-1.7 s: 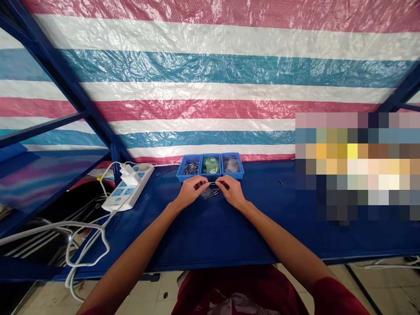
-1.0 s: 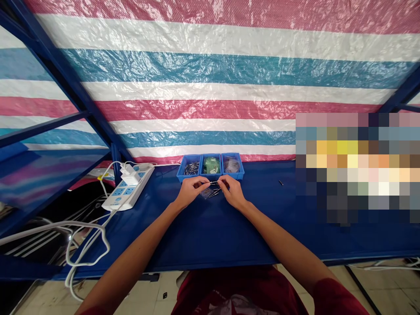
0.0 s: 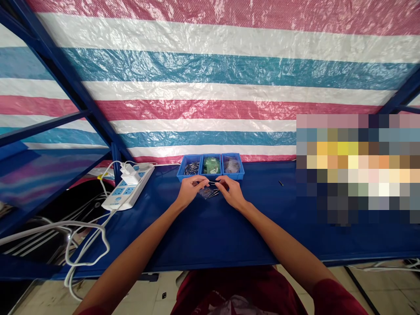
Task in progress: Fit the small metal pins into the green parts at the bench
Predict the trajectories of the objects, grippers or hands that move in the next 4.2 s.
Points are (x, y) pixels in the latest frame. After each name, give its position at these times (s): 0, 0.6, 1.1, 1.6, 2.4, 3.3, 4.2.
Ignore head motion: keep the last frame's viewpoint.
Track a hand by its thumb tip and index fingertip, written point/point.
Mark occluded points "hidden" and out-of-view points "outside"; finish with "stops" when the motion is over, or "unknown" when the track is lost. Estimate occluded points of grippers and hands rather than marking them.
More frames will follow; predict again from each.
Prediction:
left hand: (209, 181)/(208, 183) (210, 182)/(209, 181) (209, 181)/(211, 180) (210, 182)/(211, 178) (210, 182)/(208, 187) (210, 182)/(210, 185) (199, 175)/(202, 171)

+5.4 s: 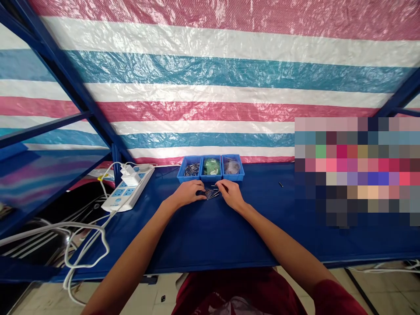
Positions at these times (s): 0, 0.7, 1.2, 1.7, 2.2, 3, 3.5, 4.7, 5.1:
small clear plastic bag: (208, 193) (208, 191) (212, 186) (213, 185) (214, 184) (213, 183) (212, 180) (213, 183) (213, 186)
left hand: (208, 197)/(205, 194) (204, 193)/(206, 193) (209, 184)/(211, 186) (211, 184)/(210, 187) (212, 186)/(213, 188) (210, 183)/(210, 186) (209, 180)/(205, 178) (212, 184)/(209, 187) (212, 184)/(210, 176)
right hand: (217, 183)/(214, 187) (218, 184)/(213, 188) (215, 186)/(213, 185) (216, 185)/(216, 189) (220, 181)/(217, 183) (218, 183)/(215, 187) (222, 182)/(215, 174) (220, 184)/(213, 181) (219, 185)/(211, 181)

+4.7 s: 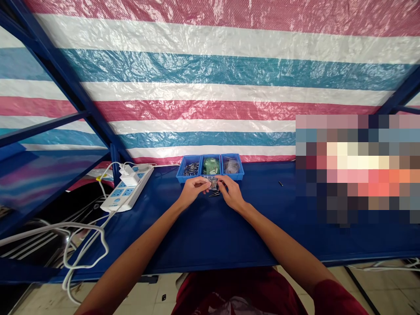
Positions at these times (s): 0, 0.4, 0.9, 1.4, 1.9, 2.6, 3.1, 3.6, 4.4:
left hand: (212, 184)/(209, 187) (211, 183)/(210, 175) (209, 181)/(212, 181) (211, 185)/(212, 184) (210, 182)/(209, 185) (209, 181)/(212, 183) (200, 175)/(202, 174) (209, 182)/(209, 184) (212, 195)/(211, 196)

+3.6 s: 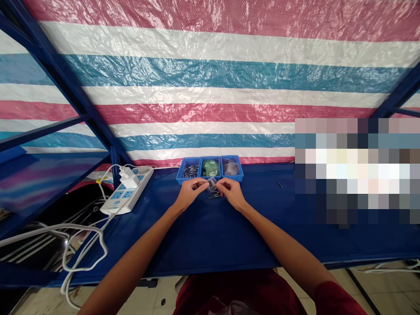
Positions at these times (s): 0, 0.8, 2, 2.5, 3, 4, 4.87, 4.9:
left hand: (208, 184)/(208, 186) (211, 197)/(210, 198) (207, 185)/(209, 187) stops

